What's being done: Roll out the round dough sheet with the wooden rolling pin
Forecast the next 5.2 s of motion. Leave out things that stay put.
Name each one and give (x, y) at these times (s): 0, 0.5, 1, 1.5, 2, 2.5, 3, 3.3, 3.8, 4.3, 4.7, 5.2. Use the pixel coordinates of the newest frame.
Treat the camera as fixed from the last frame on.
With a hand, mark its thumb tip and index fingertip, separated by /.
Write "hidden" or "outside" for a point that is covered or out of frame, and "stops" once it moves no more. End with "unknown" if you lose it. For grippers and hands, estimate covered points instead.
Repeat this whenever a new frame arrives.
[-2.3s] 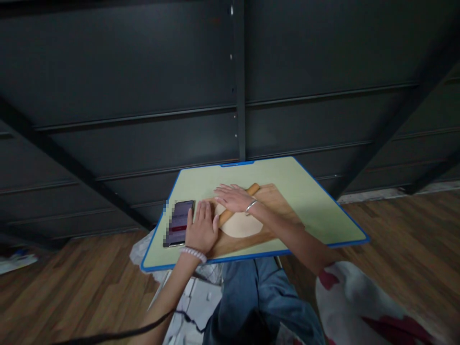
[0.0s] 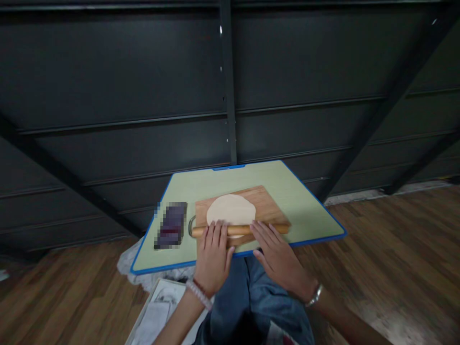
wooden rolling pin: (240, 230) (232, 221) (227, 204) (231, 213) (233, 225) (228, 201) (226, 195) (228, 200) (231, 212) (232, 229) (234, 228) (259, 212)
left hand: (232, 244)/(227, 222) (230, 225)/(218, 211) (222, 190)/(220, 189) (231, 210)/(225, 199) (237, 237)/(233, 217) (225, 186)/(224, 191) (222, 175)/(219, 182) (226, 188)/(224, 188) (231, 209)/(230, 203) (231, 240)/(238, 224) (233, 261)/(245, 248) (202, 221)/(206, 217)
right hand: (256, 248)/(250, 225) (242, 226)/(232, 213) (226, 189)/(223, 186) (236, 209)/(229, 200) (243, 240)/(234, 220) (224, 196)/(224, 190) (226, 174)/(229, 178) (229, 191)/(228, 191) (234, 212)/(230, 202) (247, 241)/(235, 225) (244, 232)/(239, 225) (276, 231)/(272, 227)

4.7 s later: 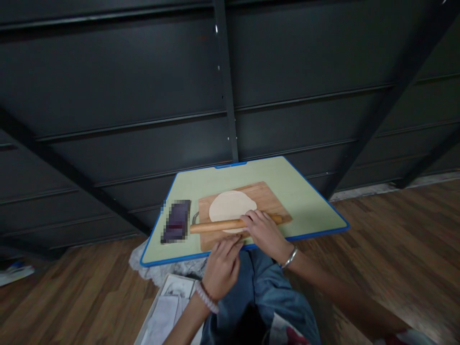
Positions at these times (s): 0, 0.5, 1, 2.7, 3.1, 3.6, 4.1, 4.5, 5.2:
wooden rolling pin: (236, 223) (260, 208) (276, 228) (280, 223) (274, 213) (239, 210) (234, 208) (233, 196) (234, 201)
left hand: (235, 255)/(247, 242) (205, 217)/(209, 214) (214, 206)/(210, 208) unknown
right hand: (246, 228)/(241, 221) (277, 225)/(273, 222) (296, 254)/(286, 251) (301, 251)/(292, 248) (293, 237)/(287, 235) (256, 219)/(250, 212) (239, 208)/(233, 199) (234, 185)/(232, 184) (239, 197)/(235, 190)

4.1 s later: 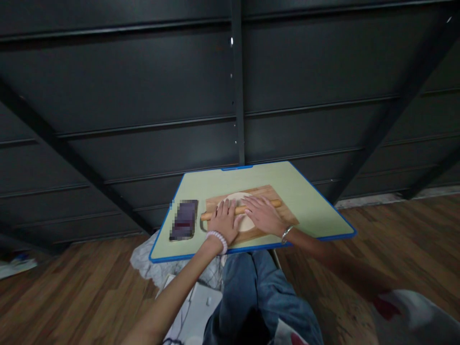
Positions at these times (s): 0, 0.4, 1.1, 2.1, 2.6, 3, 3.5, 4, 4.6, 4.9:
wooden rolling pin: (241, 210) (239, 199) (240, 203) (242, 219) (245, 219) (245, 227) (239, 213) (236, 198) (236, 194) (235, 201)
left hand: (240, 216)/(234, 202) (236, 192)/(231, 193) (239, 203)/(236, 196) (240, 225)/(243, 210) (243, 221)/(243, 209) (240, 230)/(246, 215) (238, 217)/(235, 202) (233, 187)/(229, 191) (230, 184)/(227, 188) (234, 201)/(230, 194)
right hand: (246, 210)/(241, 201) (240, 188)/(238, 186) (245, 199)/(242, 192) (259, 213)/(252, 203) (269, 227)/(268, 211) (269, 253)/(272, 230) (251, 209)/(256, 193) (242, 183)/(243, 184) (244, 178)/(245, 180) (244, 192)/(244, 188)

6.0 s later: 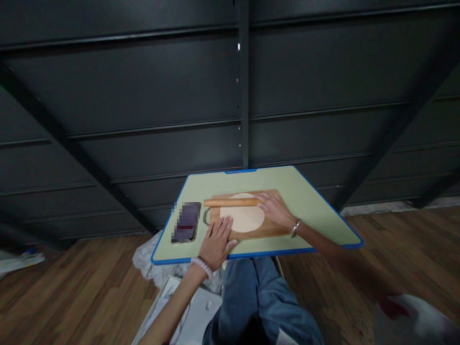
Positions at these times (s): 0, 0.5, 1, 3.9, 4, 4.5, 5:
wooden rolling pin: (241, 202) (244, 187) (239, 190) stops
left hand: (235, 240)/(233, 220) (231, 233)/(232, 215) (232, 239)/(231, 219) (232, 203)/(228, 198) (230, 199)/(228, 198) (230, 204)/(229, 206) (249, 207)/(246, 200)
right hand: (259, 203)/(253, 198) (260, 189)/(255, 184) (256, 190)/(250, 187) (250, 197)/(254, 199) (252, 194)/(255, 197) (263, 199)/(263, 199) (249, 208)/(243, 201)

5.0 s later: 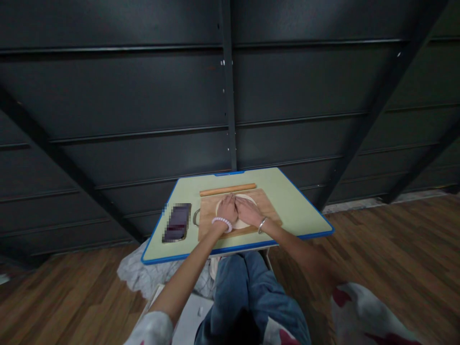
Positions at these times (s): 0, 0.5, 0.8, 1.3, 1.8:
left hand: (237, 205)/(235, 199) (233, 210)/(230, 202) (230, 215)/(221, 204) (229, 226)/(217, 209) (219, 236)/(205, 220)
right hand: (237, 206)/(231, 200) (237, 210)/(237, 203) (245, 213)/(248, 199) (254, 218)/(254, 202) (268, 229)/(273, 209)

